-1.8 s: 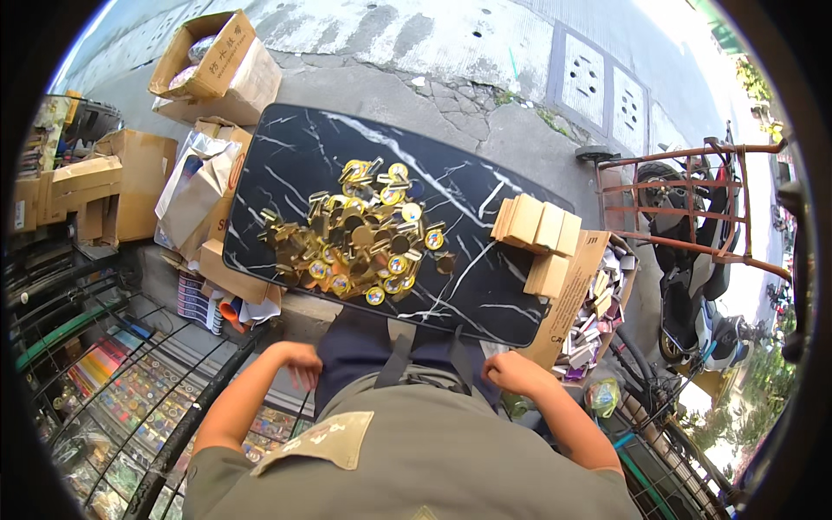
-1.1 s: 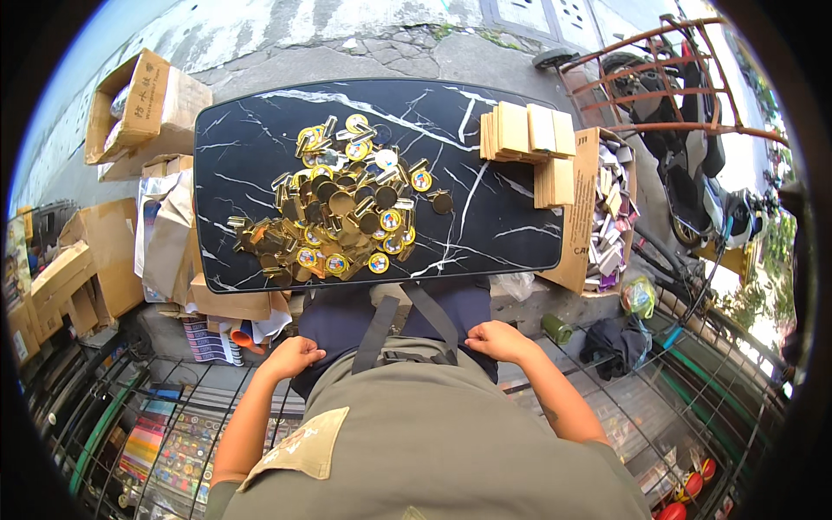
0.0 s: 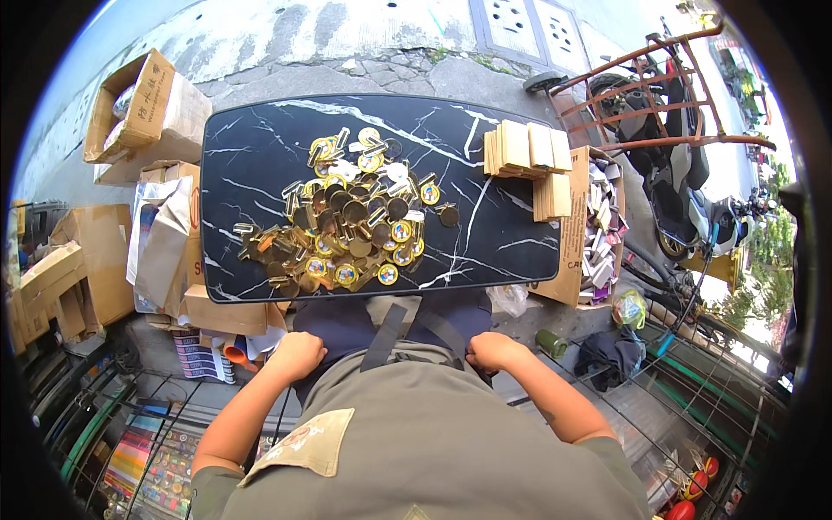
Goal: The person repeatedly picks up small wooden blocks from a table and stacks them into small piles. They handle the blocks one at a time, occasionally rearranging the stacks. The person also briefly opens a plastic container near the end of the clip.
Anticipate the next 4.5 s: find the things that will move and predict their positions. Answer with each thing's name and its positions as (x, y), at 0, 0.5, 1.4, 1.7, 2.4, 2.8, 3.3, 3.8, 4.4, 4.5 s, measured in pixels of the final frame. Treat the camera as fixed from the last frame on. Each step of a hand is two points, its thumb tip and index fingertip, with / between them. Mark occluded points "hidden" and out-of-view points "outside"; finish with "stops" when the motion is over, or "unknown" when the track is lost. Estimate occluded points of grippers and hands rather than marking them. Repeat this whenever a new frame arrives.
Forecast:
left hand: (325, 353)/(311, 356) (306, 369)/(300, 371) (332, 396)/(331, 395) (318, 378)/(315, 374) (352, 323)/(344, 319) (405, 322)/(403, 315) (320, 297)/(322, 291) (374, 276)/(373, 268) (386, 284)/(384, 279) (385, 287)/(383, 282)
right hand: (469, 360)/(481, 365) (451, 326)/(458, 330) (451, 337)/(451, 330) (461, 356)/(466, 349) (469, 373)/(465, 370) (486, 328)/(480, 319) (466, 367)/(464, 361) (447, 370)/(445, 366) (443, 330)/(441, 322) (430, 321)/(428, 312)

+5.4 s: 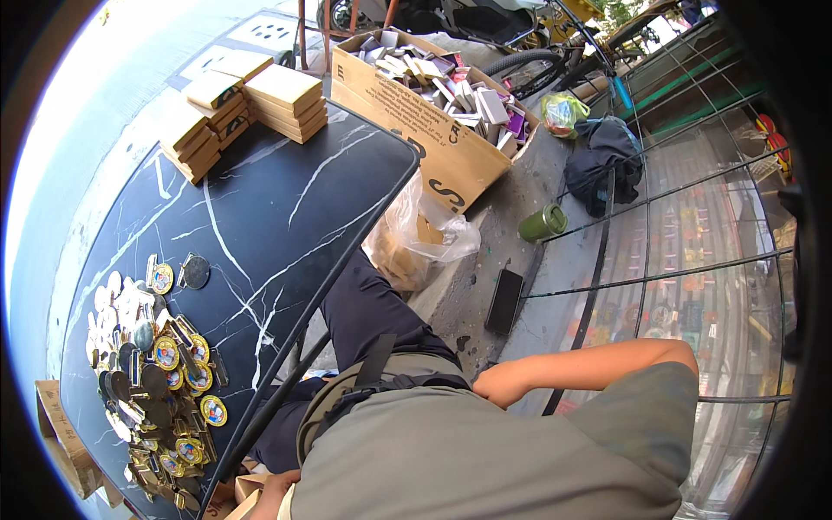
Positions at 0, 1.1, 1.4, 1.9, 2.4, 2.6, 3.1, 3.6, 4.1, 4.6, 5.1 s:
left hand: (308, 482)/(315, 475) outside (324, 453)/(312, 461) (339, 450)/(312, 432) (361, 430)/(343, 407) (365, 429)/(347, 408) (486, 398)/(495, 374) (467, 355)/(473, 323) (450, 342)/(467, 337) (456, 348)/(461, 331) (481, 384)/(478, 355)
right hand: (484, 416)/(490, 405) (320, 399)/(315, 386) (348, 423)/(353, 396) unknown

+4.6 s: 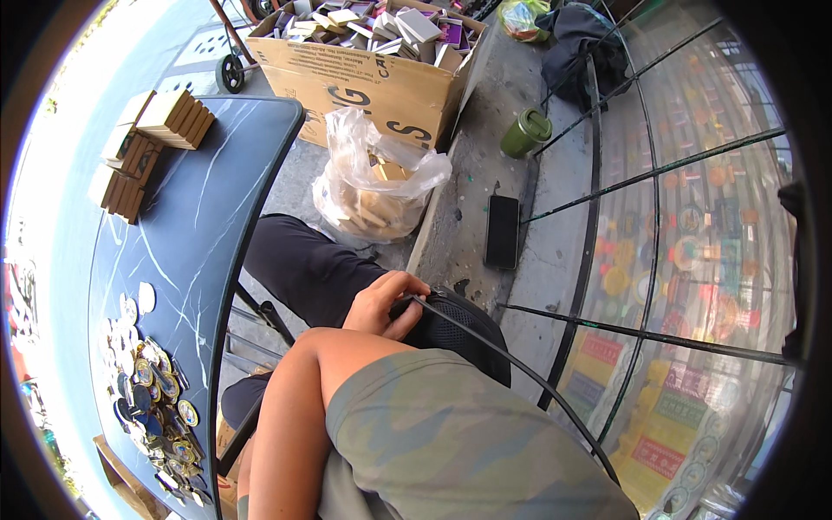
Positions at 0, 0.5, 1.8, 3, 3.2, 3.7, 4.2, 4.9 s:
stack of small tan wooden blocks: (177, 120) (177, 120) (163, 199) (111, 424) (107, 433) (88, 388) (92, 396) (100, 412)
left hand: (425, 303)/(427, 282) (465, 341)/(465, 304) (283, 470)/(270, 459) (116, 414)/(110, 398) (115, 408)/(104, 395) (113, 370)/(96, 360) (107, 389)/(93, 377) (110, 395)/(102, 376)
right hand: outside outside (205, 202)/(158, 171) (111, 424)/(85, 402) (121, 417)/(92, 389) (112, 378)/(88, 358) (103, 364)/(78, 335) (123, 397)/(79, 374)

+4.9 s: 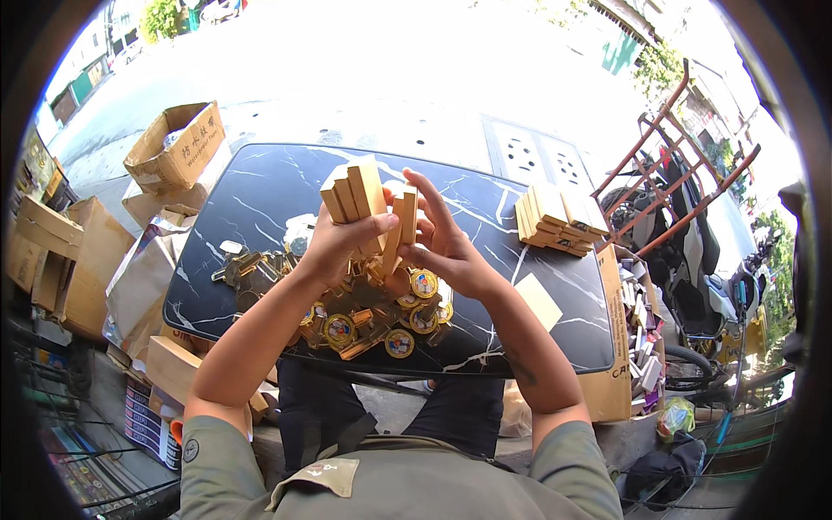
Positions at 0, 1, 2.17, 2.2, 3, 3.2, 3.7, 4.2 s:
stack of small tan wooden blocks: (365, 201) (395, 203) (365, 210) (365, 211) (412, 197) (418, 194) (399, 195) (417, 196)
left hand: (382, 220)/(379, 192) (414, 226)/(410, 197) (358, 206)/(355, 180) (356, 206)/(354, 179) (374, 163)/(392, 175) (388, 162)/(405, 165) (403, 202)/(398, 173) (401, 179)/(408, 178)
right hand: (401, 252)/(406, 175) (411, 241)/(422, 183) (392, 251)/(400, 185) (390, 250)/(398, 187) (458, 194)/(442, 182) (421, 218)/(461, 165) (408, 257)/(422, 173) (442, 217)/(455, 170)

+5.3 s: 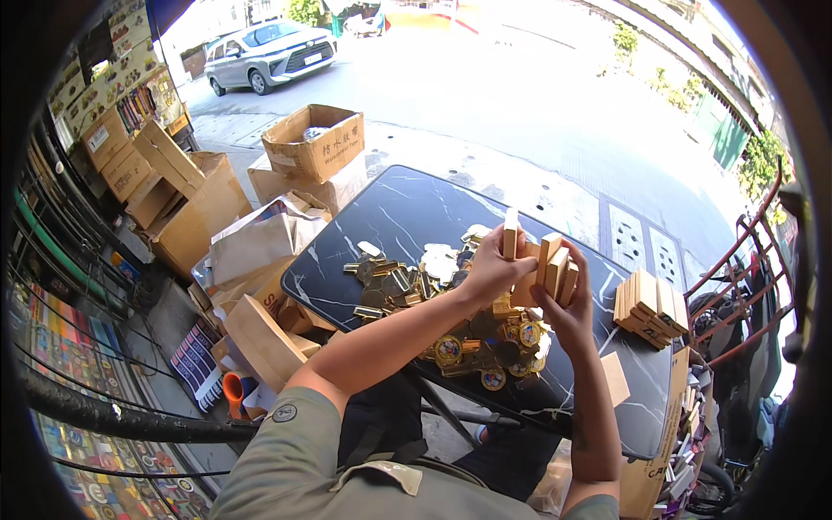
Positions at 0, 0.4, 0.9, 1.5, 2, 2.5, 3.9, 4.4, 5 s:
stack of small tan wooden blocks: (542, 261) (543, 261) (558, 268) (577, 288) (561, 302) (554, 303) hidden hidden hidden
small flat tan wooden box: (614, 378) (614, 378) (614, 378) (614, 378) (614, 378) (614, 378) (620, 386) (575, 344) (538, 285)
left hand: (536, 262)/(518, 249) (535, 269)/(519, 246) (491, 211)/(521, 231) (560, 281)/(554, 253) (536, 291)/(525, 276) (512, 288)/(523, 266) (603, 402)/(595, 362) (584, 317)/(569, 294) (556, 310)/(546, 291)
right hand: (539, 289)/(568, 243) (541, 281)/(560, 252) (536, 291)/(565, 245) (547, 307)/(583, 261) (546, 322)/(577, 284) (531, 320)/(569, 283) (595, 478)/(606, 474) (571, 357)/(589, 328) (553, 311)/(557, 276)

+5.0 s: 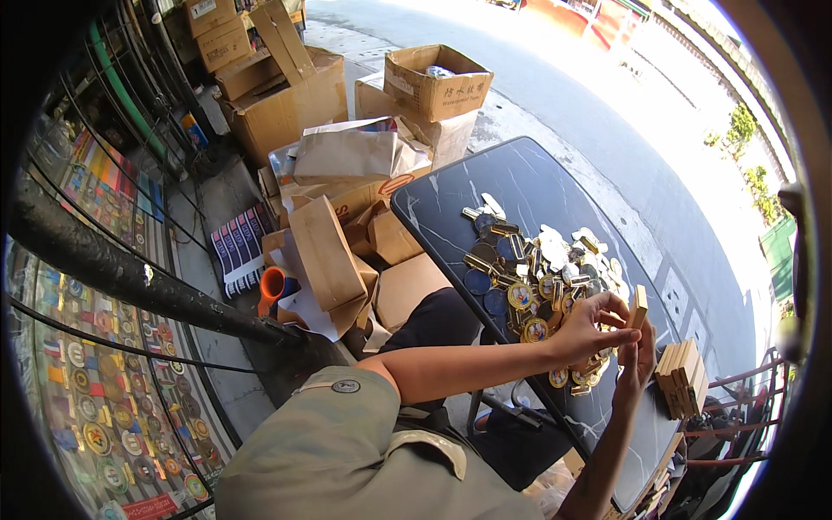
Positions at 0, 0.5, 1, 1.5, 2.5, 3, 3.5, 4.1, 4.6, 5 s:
small flat tan wooden box: (637, 309) (640, 322) (640, 321) (650, 340) (659, 464) stops
stack of small tan wooden blocks: (676, 367) (676, 367) (676, 367) (676, 367) (668, 359) (652, 366) (650, 370) (637, 407) (648, 335) (615, 316)
left hand: (633, 338)/(627, 318) (636, 348)/(628, 320) (623, 335)/(636, 310) (614, 329)/(633, 310) (687, 340)/(673, 317) (662, 360)/(640, 350) (665, 361)/(642, 355) (616, 419)/(642, 386) (632, 360)/(641, 330) (610, 324)/(618, 305)
right hand: (628, 338)/(639, 309) (633, 350)/(634, 323) (631, 330)/(647, 314) (606, 338)/(633, 312) (665, 369)/(682, 367) (648, 387)/(671, 381) (632, 393)/(671, 349) (601, 416)/(652, 391) (664, 373)/(676, 329) (650, 333)/(639, 301)

